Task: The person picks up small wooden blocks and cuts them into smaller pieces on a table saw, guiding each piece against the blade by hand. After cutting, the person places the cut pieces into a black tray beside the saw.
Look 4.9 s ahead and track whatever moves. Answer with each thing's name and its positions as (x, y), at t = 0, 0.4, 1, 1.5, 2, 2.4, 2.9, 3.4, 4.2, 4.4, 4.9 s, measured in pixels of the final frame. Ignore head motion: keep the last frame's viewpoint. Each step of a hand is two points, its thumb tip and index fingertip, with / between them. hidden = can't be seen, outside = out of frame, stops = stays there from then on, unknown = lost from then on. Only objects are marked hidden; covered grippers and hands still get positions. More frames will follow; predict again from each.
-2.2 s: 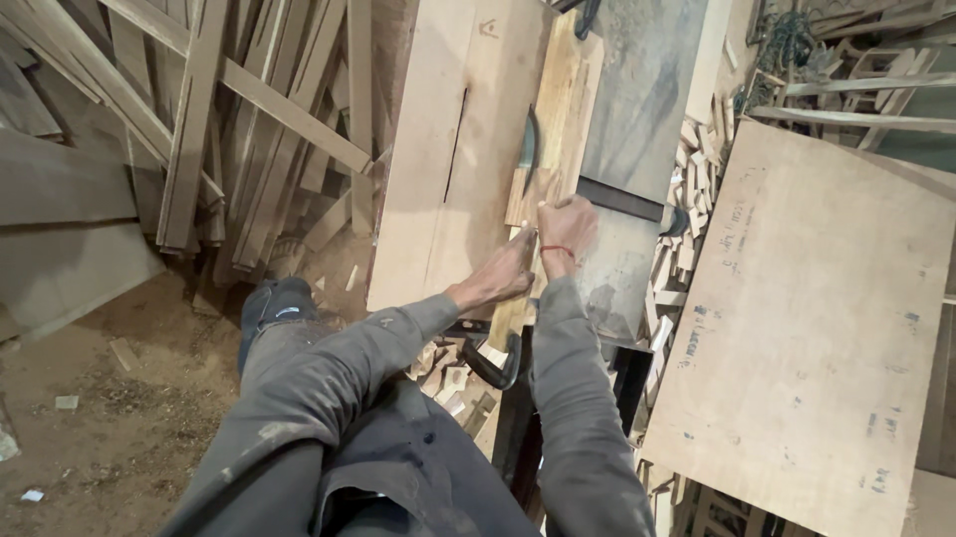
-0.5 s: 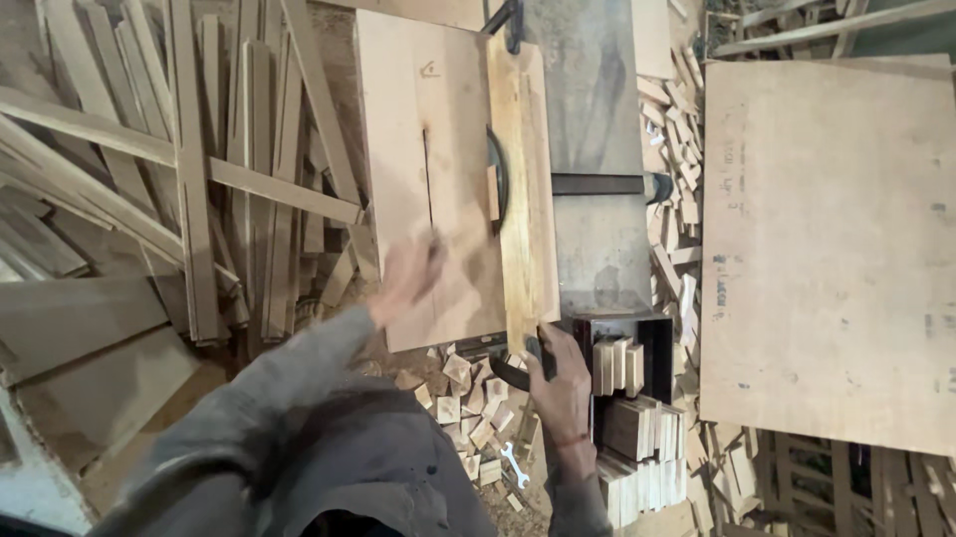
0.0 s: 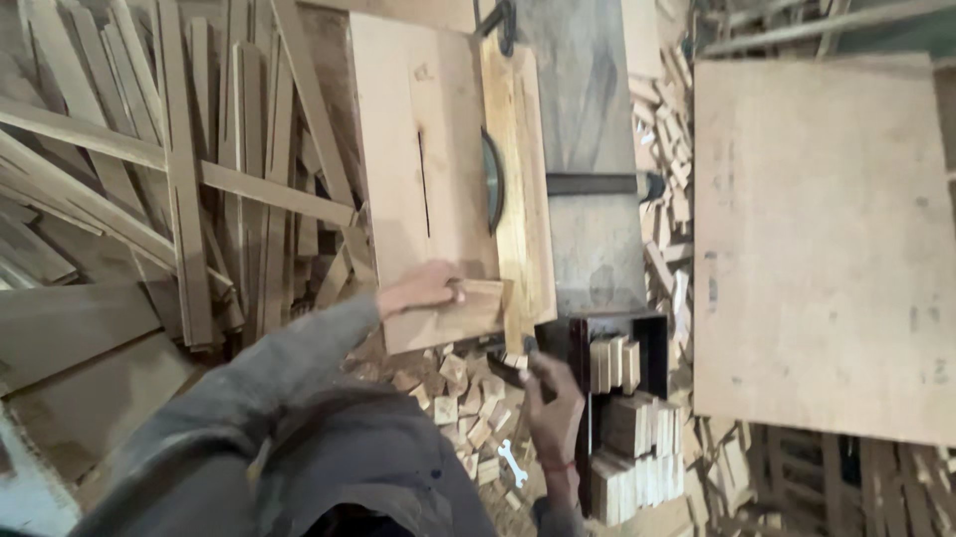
small wooden block: (474, 306) (496, 332) (515, 264) (509, 234) (507, 224) (506, 218) (508, 213) (513, 200) (504, 347) (491, 328) (513, 263)
left hand: (466, 282)/(467, 275) (475, 318)/(479, 311) (514, 309)/(511, 266) (514, 280)/(508, 242) (516, 280)/(509, 228) (518, 273)/(507, 222) (526, 270)/(513, 220) (527, 257)/(518, 210) (490, 345)/(496, 329) (476, 320)/(473, 323) (502, 303)/(513, 267)
right hand: (525, 374)/(532, 352) (517, 332)/(523, 319) (525, 274)/(536, 273) (518, 243)/(531, 242) (515, 224)/(527, 221) (515, 214)/(527, 212) (517, 211)/(530, 209) (517, 200)/(532, 199) (517, 343)/(522, 322) (515, 345)/(517, 331) (521, 269)/(533, 264)

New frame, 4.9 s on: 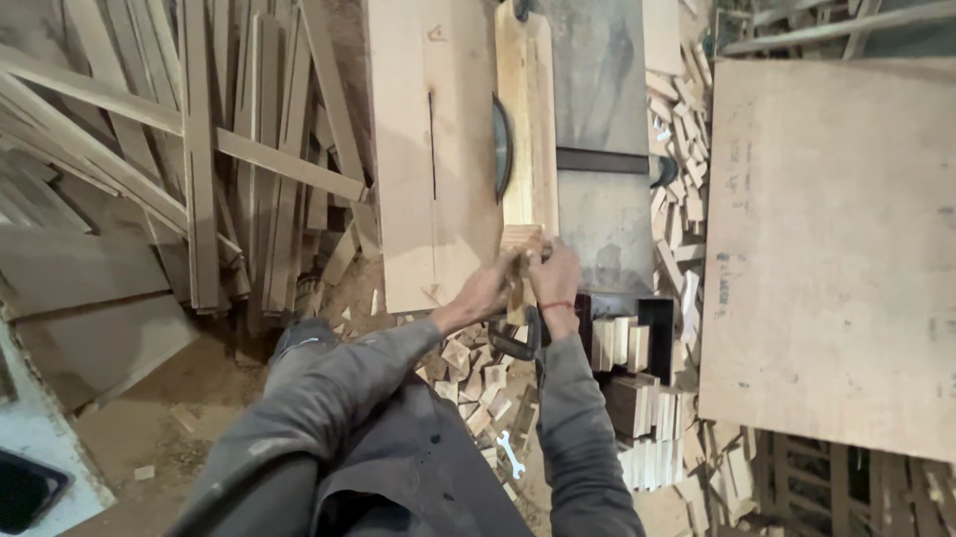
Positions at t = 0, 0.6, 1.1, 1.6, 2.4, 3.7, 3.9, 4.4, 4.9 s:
small wooden block: (521, 242) (517, 235) (513, 208) (513, 194) (522, 172) (457, 390) (466, 420) (510, 460) (627, 348)
left hand: (508, 281)/(521, 246) (520, 296)/(517, 253) (521, 264)/(519, 213) (528, 258)/(518, 204) (536, 238)/(517, 181) (439, 386)/(423, 382) (460, 417)/(449, 405) (427, 400)/(431, 390) (419, 369)/(417, 362)
right hand: (529, 249)/(541, 245) (528, 246)/(539, 248) (525, 216)/(538, 216) (525, 198)/(537, 200) (528, 177)/(541, 179) (470, 415)/(483, 407) (457, 443)/(458, 432) (490, 448)/(493, 446) (628, 349)/(649, 351)

